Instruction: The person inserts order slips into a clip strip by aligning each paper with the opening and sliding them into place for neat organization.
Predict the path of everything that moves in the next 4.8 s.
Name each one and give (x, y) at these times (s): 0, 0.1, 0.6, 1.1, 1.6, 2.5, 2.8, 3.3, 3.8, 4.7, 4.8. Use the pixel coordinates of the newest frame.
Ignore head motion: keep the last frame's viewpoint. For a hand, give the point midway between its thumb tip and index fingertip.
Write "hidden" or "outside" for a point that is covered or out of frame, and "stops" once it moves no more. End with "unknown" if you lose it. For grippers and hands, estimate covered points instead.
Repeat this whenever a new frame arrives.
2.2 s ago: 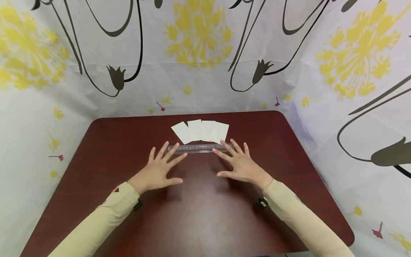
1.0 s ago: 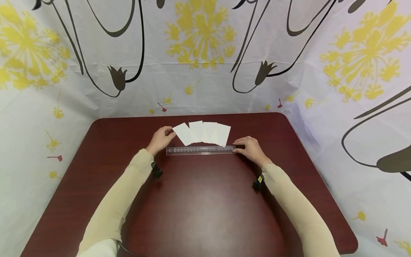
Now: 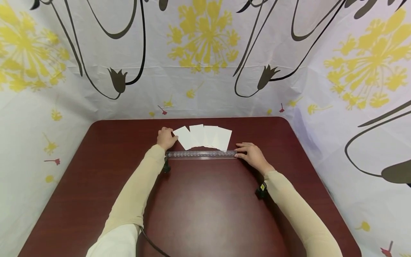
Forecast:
white paper order slip: (184, 138) (184, 138) (184, 137) (184, 138) (184, 139) (180, 128) (178, 130) (169, 135) (166, 140) (161, 146) (161, 147)
left hand: (178, 133) (179, 133) (180, 133) (181, 132) (180, 131) (176, 120) (173, 121) (165, 126) (162, 131) (156, 137) (156, 139)

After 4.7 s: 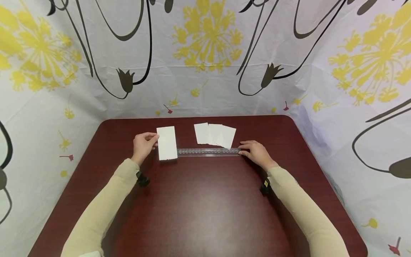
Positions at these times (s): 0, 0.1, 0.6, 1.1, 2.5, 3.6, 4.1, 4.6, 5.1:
white paper order slip: (167, 143) (166, 144) (163, 151) (161, 156) (163, 163) (164, 165) (167, 165) (169, 165) (171, 164)
left hand: (162, 135) (161, 136) (158, 143) (156, 148) (159, 156) (160, 157) (162, 157) (165, 156) (167, 156)

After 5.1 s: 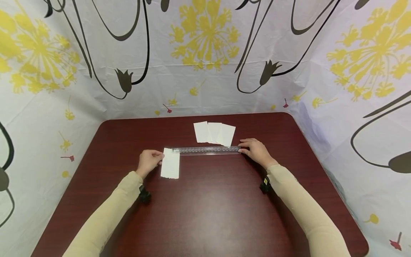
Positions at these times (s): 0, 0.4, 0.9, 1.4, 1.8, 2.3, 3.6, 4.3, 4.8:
left hand: (167, 155) (168, 155) (168, 156) (168, 157) (169, 157) (168, 155) (182, 166) (185, 166) (186, 167)

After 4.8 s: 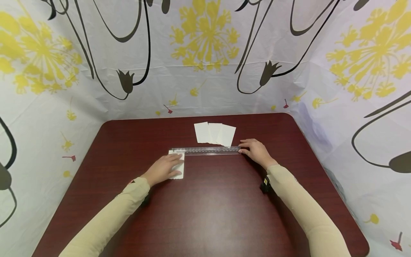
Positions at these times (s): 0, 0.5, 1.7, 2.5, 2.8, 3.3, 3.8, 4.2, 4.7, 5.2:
white paper order slip: (177, 164) (179, 164) (180, 164) (185, 164) (186, 164) (189, 164) (189, 164) (192, 164) (195, 164) hidden
left hand: (186, 167) (189, 167) (189, 168) (193, 168) (195, 168) stops

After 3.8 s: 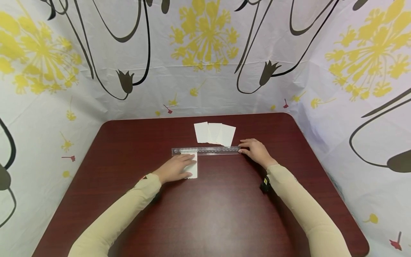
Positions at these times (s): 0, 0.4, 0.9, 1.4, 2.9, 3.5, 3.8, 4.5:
white paper order slip: (189, 164) (192, 164) (195, 164) hidden (202, 163) (205, 163) stops

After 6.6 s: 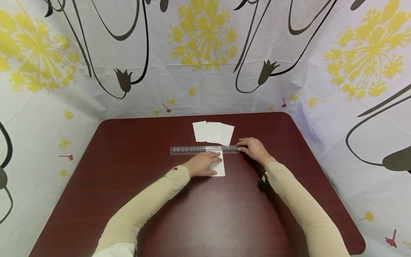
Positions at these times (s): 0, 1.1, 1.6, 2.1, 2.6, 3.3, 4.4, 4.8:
white paper order slip: (215, 162) (220, 162) (223, 162) (224, 162) (227, 162) (229, 162) stops
left hand: (223, 167) (227, 166) (230, 166) (231, 166) (234, 166) stops

